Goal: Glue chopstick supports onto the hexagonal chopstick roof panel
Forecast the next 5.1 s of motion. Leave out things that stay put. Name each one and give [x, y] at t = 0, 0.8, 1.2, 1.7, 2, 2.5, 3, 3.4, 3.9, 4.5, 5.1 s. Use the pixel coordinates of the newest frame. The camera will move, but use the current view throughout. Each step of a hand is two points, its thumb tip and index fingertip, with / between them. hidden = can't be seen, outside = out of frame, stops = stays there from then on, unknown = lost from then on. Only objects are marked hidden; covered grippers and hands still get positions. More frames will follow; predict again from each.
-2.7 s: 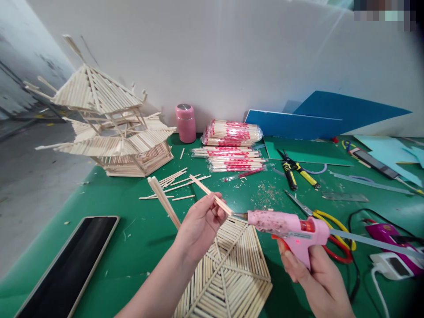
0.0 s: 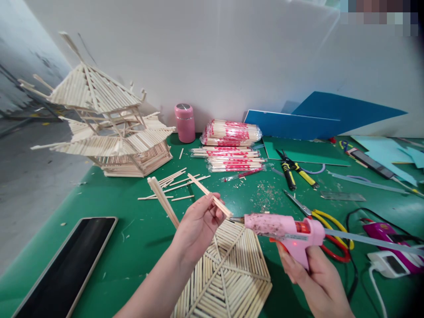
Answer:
pink hot glue gun: [291, 231] [293, 229] [294, 214] [289, 210] [288, 211] [289, 211] [289, 207] [279, 198] [277, 201] stops
bundled chopstick support post: [210, 195] [209, 193] [199, 168] [203, 180] [201, 181] [206, 181] [212, 184] [215, 189] [217, 190] [215, 183] [216, 183]
left hand: [213, 197]/[219, 196] [216, 195]/[219, 195] [214, 197]/[219, 202] [213, 206]/[218, 209] [212, 206]/[218, 208] [214, 206]/[219, 208] [216, 207]/[219, 208] [214, 207]/[217, 209] [211, 208]/[218, 210] [224, 254]/[229, 243] [227, 254]/[226, 240]
right hand: [287, 257]/[281, 251] [286, 255]/[281, 251] [288, 234]/[285, 228] [284, 225]/[281, 220] [283, 225]/[281, 221] [284, 226]/[281, 221] [284, 222]/[282, 217] [280, 210]/[283, 207] [217, 204]/[213, 190] [209, 198]/[206, 202] [207, 203]/[205, 206]

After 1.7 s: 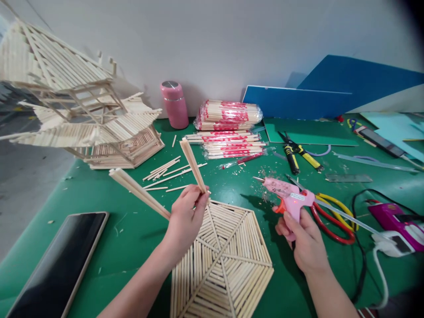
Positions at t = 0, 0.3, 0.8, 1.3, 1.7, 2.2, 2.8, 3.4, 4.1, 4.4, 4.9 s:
pink hot glue gun: [291, 197] [291, 198] [292, 198] [292, 193] [280, 184] [279, 187] stops
bundled chopstick support post: [195, 169] [194, 170] [199, 170] [207, 173] [210, 178] [212, 179] [209, 172] stops
left hand: [208, 197]/[214, 199] [208, 196]/[214, 199] [210, 196]/[215, 198] [211, 197]/[215, 198] [209, 197]/[214, 200] [206, 199]/[214, 201] [222, 244]/[228, 233] [226, 244]/[224, 230] stops
right hand: [286, 212]/[283, 207] [285, 213]/[283, 208] [286, 213]/[283, 208] [286, 209]/[283, 204] [282, 196]/[284, 192] [212, 195]/[207, 180] [203, 189]/[199, 193] [201, 193]/[199, 197] stops

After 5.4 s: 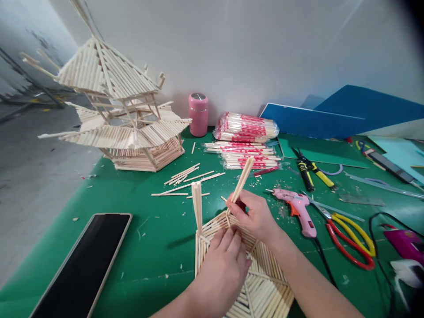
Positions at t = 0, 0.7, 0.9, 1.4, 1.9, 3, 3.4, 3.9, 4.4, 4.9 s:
left hand: [249, 256]/[245, 240] [249, 257]/[246, 241] [250, 256]/[246, 240] [247, 255]/[247, 237] [239, 239]/[237, 213] [237, 212]/[243, 200] [246, 262]/[252, 244] [244, 262]/[249, 247] [244, 262]/[248, 249] [244, 263]/[248, 251]
right hand: [231, 203]/[228, 206] [230, 204]/[228, 206] [230, 204]/[228, 207] [230, 209]/[226, 203] [231, 211]/[228, 210] stops

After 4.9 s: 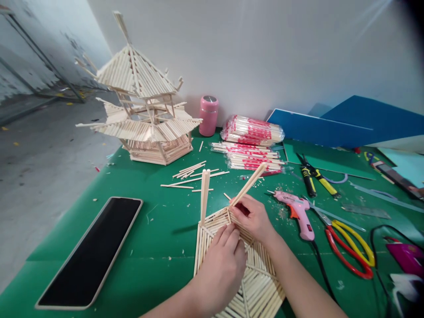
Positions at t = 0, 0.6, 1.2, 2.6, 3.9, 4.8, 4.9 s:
bundled chopstick support post: [247, 185] [245, 184] [244, 186] [243, 187] [243, 186] [238, 186] [239, 185]
left hand: [241, 255]/[245, 245] [238, 223]/[238, 201] [240, 204]/[244, 199] stops

